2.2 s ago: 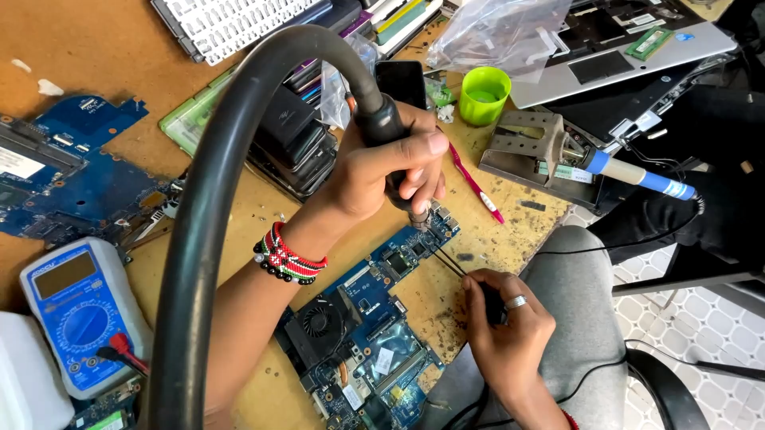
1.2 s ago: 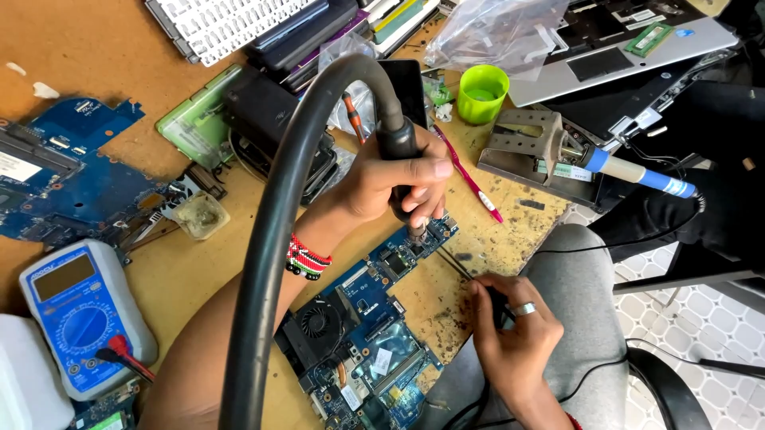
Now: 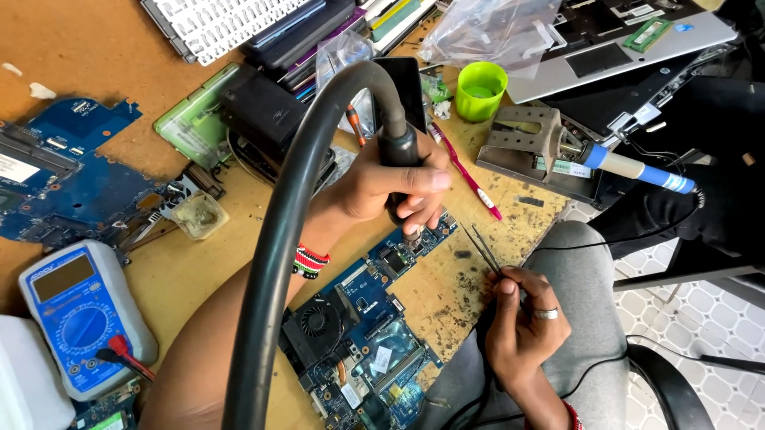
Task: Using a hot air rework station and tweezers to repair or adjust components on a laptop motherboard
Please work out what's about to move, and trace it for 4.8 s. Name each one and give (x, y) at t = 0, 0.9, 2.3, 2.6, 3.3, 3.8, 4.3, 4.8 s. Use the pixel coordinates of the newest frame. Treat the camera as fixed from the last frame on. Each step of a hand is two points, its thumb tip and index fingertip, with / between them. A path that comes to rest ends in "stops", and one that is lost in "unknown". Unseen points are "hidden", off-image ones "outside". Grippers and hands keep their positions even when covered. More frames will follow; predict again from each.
left hand: (450, 184)/(408, 203) (439, 166)/(404, 189) (455, 184)/(416, 205) (454, 185)/(414, 208) (446, 182)/(411, 200) (445, 179)/(404, 198) (441, 171)/(406, 192) (444, 168)/(409, 191)

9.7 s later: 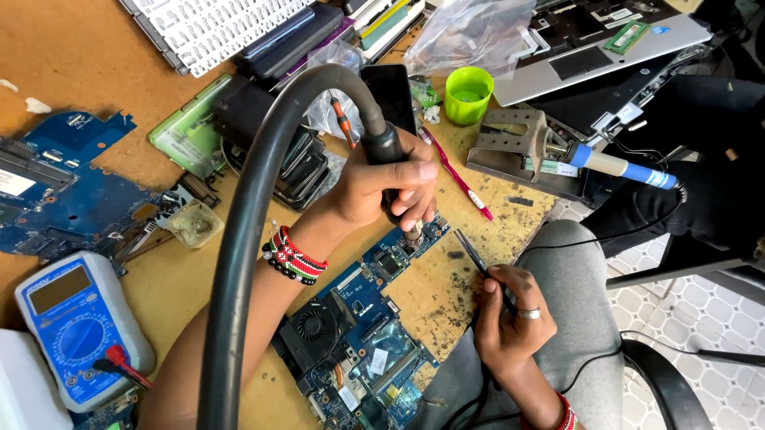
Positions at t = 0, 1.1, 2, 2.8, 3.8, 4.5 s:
black hot air gun with hose: (384, 152) (351, 142) (261, 157) (223, 148) (240, 153) (270, 160)
black tweezers: (477, 260) (481, 234) (498, 255) stops
left hand: (435, 172)/(402, 196) (404, 167)/(374, 197) (237, 102)/(278, 161) (201, 99)/(230, 140) (112, 111)/(257, 150) (250, 156)/(281, 164)
right hand: (495, 281)/(492, 275) (497, 257)/(489, 242) (526, 279)/(502, 257) (526, 280)/(500, 258) (528, 288)/(501, 266) (528, 286)/(503, 265)

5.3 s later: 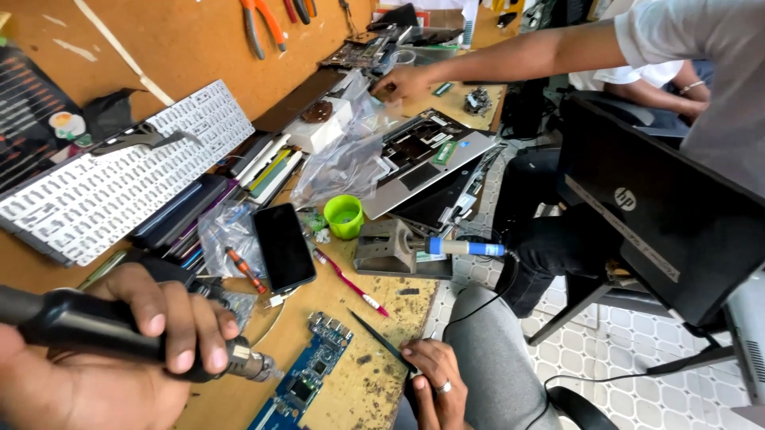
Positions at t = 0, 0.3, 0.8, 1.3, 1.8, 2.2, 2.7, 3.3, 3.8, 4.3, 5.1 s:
black hot air gun with hose: (126, 334) (123, 333) (124, 335) (130, 331) (144, 329) (160, 327) (183, 315) (253, 315) (255, 313) (261, 311) (261, 306)
left hand: (6, 325)/(153, 338) outside/(153, 337) outside/(155, 336) outside/(160, 334) outside/(173, 330) (18, 311)/(188, 330) (63, 299)/(206, 328) (205, 281)/(271, 333) (210, 271)/(272, 333) (218, 268)/(276, 337) (218, 263)/(278, 322)

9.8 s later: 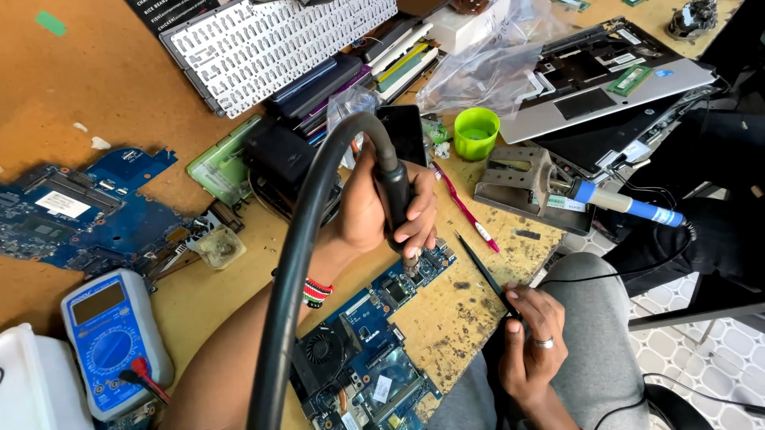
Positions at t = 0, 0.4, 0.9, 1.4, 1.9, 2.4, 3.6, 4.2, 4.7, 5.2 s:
left hand: (368, 139)/(409, 219) (365, 140)/(410, 220) (368, 139)/(410, 218) (367, 139)/(408, 218) (358, 137)/(402, 213) (352, 132)/(397, 209) (364, 134)/(406, 211) (371, 140)/(405, 216) (358, 132)/(403, 207) (358, 134)/(398, 207)

